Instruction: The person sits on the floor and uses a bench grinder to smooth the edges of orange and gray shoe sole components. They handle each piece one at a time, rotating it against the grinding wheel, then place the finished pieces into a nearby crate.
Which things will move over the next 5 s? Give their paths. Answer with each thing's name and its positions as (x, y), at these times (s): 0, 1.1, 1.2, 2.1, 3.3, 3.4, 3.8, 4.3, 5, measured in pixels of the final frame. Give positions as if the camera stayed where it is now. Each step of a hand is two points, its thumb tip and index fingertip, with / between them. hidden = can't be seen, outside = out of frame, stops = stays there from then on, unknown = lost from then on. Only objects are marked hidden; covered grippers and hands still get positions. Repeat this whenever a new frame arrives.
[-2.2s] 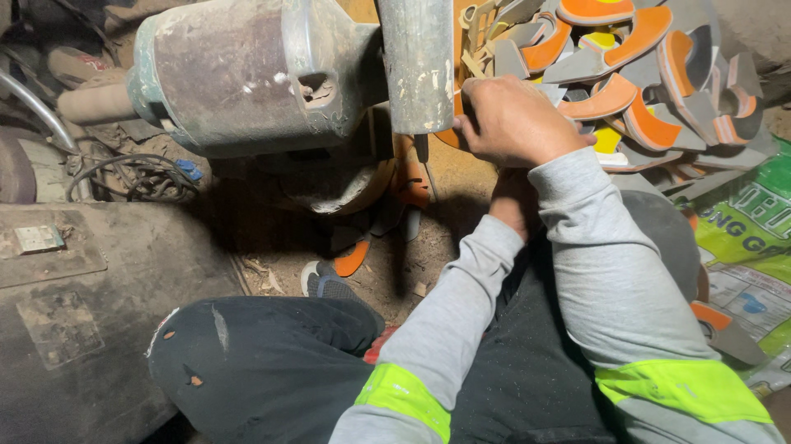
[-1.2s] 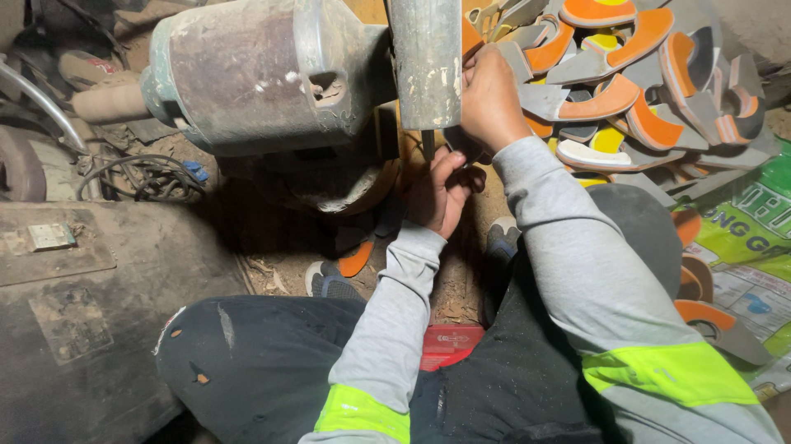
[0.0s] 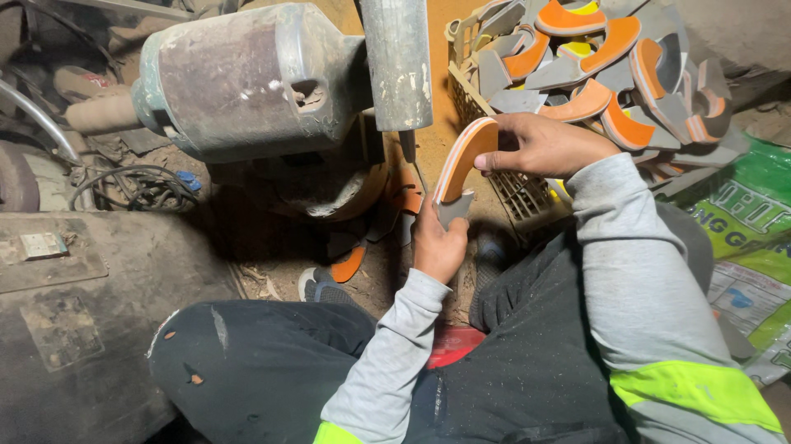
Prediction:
curved orange and gray sole piece: (459, 168) (445, 143) (444, 143) (452, 156) (439, 153) (438, 152) (438, 144) (437, 138) (432, 204)
left hand: (458, 217)/(452, 189) (515, 190)/(524, 166) (516, 191)/(525, 167) (500, 195)/(506, 170) (455, 189)/(460, 174) (451, 187)/(456, 173) (447, 178)/(447, 159) (446, 168)/(446, 151) (412, 250)/(408, 243)
right hand: (477, 166)/(476, 142) (450, 156)/(434, 112) (450, 156)/(433, 111) (443, 143)/(435, 106) (438, 110)/(452, 92) (440, 108)/(453, 90) (445, 99)/(456, 82) (436, 89)/(454, 76) (478, 204)/(470, 191)

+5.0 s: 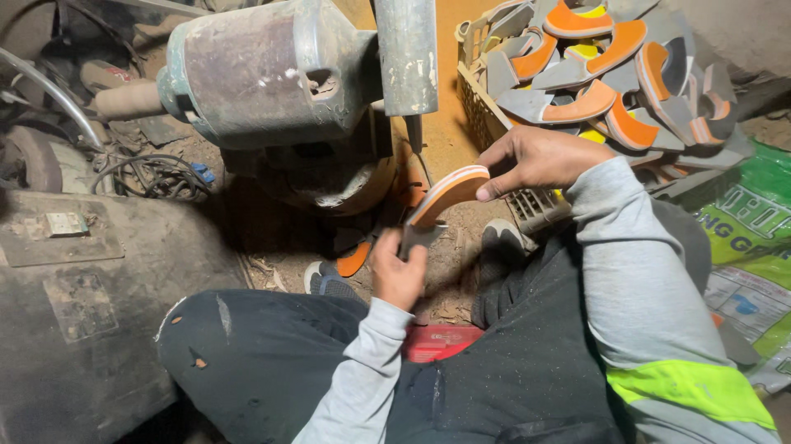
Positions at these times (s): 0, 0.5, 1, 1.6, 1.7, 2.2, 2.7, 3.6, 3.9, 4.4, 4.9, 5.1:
curved orange and gray sole piece: (439, 200) (430, 199) (458, 192) (442, 143) (442, 145) (451, 149) (443, 149) (454, 161) (474, 191) (462, 190) (453, 162) (449, 159)
left hand: (417, 245)/(414, 238) (388, 235)/(386, 215) (499, 223)/(496, 213) (529, 135)/(537, 127) (529, 133)/(538, 124) (506, 194)/(509, 174) (468, 177)/(471, 178) (521, 207)/(527, 197) (500, 224)/(492, 225) (480, 237)/(445, 189) (512, 194)/(487, 163) (518, 185)/(494, 158)
right hand: (484, 200)/(476, 187) (479, 203)/(458, 180) (453, 169)/(456, 162) (450, 149)/(440, 124) (451, 147)/(442, 123) (450, 128)/(453, 102) (446, 94)/(463, 87) (442, 139)/(458, 121) (484, 167)/(469, 161) (477, 181)/(448, 159) (457, 166)/(439, 140) (451, 160)/(437, 131)

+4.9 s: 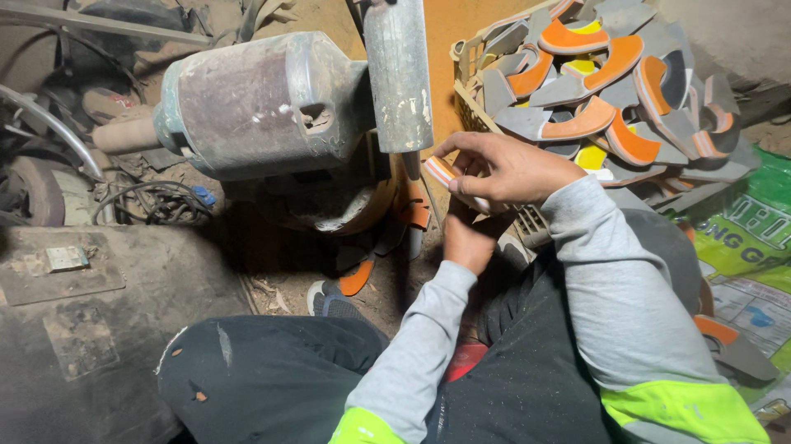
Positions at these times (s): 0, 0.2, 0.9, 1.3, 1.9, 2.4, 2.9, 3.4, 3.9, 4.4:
curved orange and gray sole piece: (452, 183) (448, 179) (445, 172) (457, 187) (446, 165) (450, 174) (447, 172) (447, 159) (448, 153) (460, 170)
left hand: (513, 212)/(486, 181) (519, 202)/(494, 175) (516, 215)/(504, 192) (499, 222)/(497, 206) (446, 187)/(469, 188) (466, 204)/(477, 194) (472, 211)/(493, 203) (458, 190)/(471, 191) (453, 177)/(465, 177) (489, 222)/(485, 221)
right hand: (455, 188)/(437, 162) (449, 182)/(434, 154) (444, 172)/(441, 145) (441, 162)/(442, 143) (448, 127)/(462, 113) (449, 132)/(456, 124) (446, 139)/(463, 125) (449, 109)/(473, 93) (438, 91)/(470, 79) (462, 142)/(465, 137)

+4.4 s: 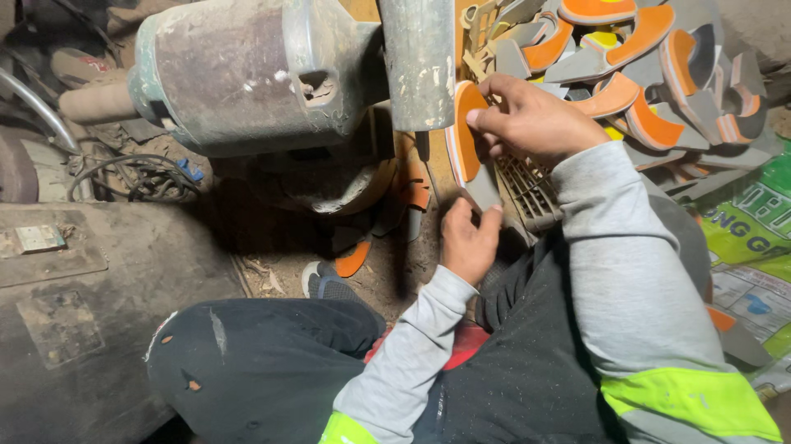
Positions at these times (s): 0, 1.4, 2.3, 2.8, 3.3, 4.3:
curved orange and gray sole piece: (467, 148) (463, 158) (447, 139) (454, 192) (461, 194) (472, 174)
left hand: (495, 205)/(490, 203) (472, 217)/(472, 202) (487, 188)/(489, 192) (463, 221)/(459, 212) (477, 222)/(459, 206) (467, 228)/(475, 197)
right hand: (471, 118)/(474, 112) (475, 122)/(465, 113) (446, 101)/(464, 66) (478, 183)/(468, 160) (484, 174)/(484, 159) (481, 171)/(472, 124)

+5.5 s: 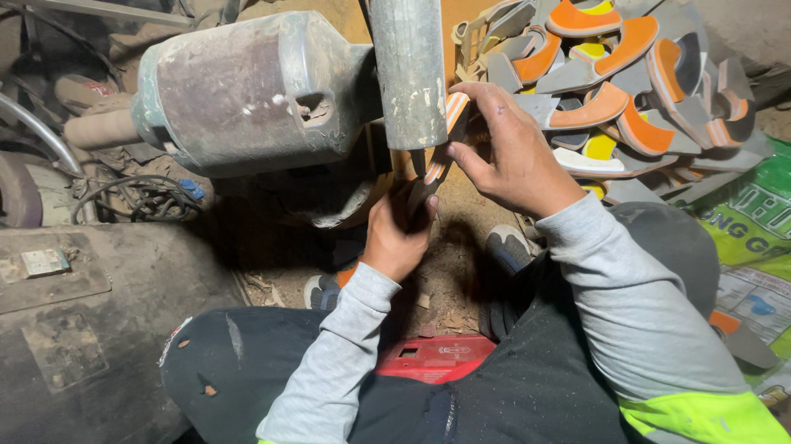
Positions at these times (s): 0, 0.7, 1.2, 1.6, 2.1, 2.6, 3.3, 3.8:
curved orange and gray sole piece: (438, 160) (432, 169) (418, 189) (422, 243) (431, 250) (478, 201) (440, 162) (438, 164)
left hand: (433, 202)/(425, 190) (416, 213)/(411, 202) (388, 236)/(380, 238) (385, 285)/(382, 241) (359, 292)/(371, 234) (449, 245)/(454, 221) (439, 201)/(435, 193) (437, 198)/(432, 191)
right hand: (452, 151)/(461, 87) (443, 157)/(455, 106) (431, 187)/(446, 151) (464, 261)/(466, 221) (483, 290)/(480, 233) (516, 205)/(523, 155) (458, 147)/(468, 95) (456, 146)/(466, 92)

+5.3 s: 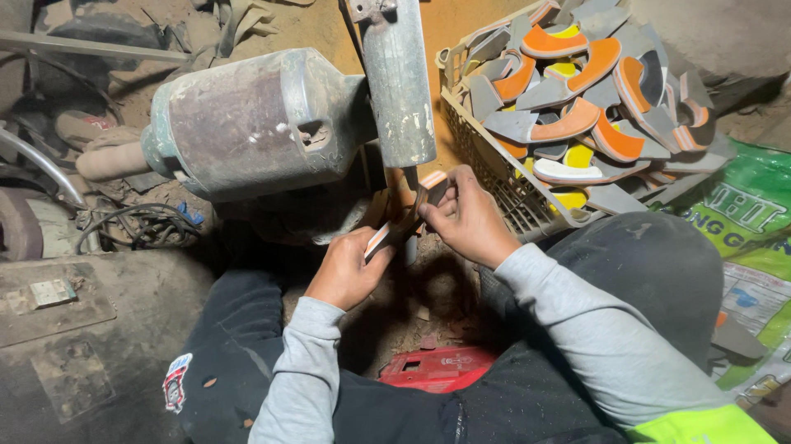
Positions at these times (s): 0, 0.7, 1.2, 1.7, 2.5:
curved orange and gray sole piece: (405, 215) (426, 184) (426, 182) (410, 196) (422, 203)
left hand: (386, 252)/(377, 253) (415, 238)/(419, 215) (417, 227)/(415, 210) (386, 236)/(382, 235) (387, 249)/(385, 220)
right hand: (424, 208)/(443, 182) (440, 165)/(450, 122) (436, 160)/(451, 120) (429, 177)/(451, 144) (456, 198)/(453, 169)

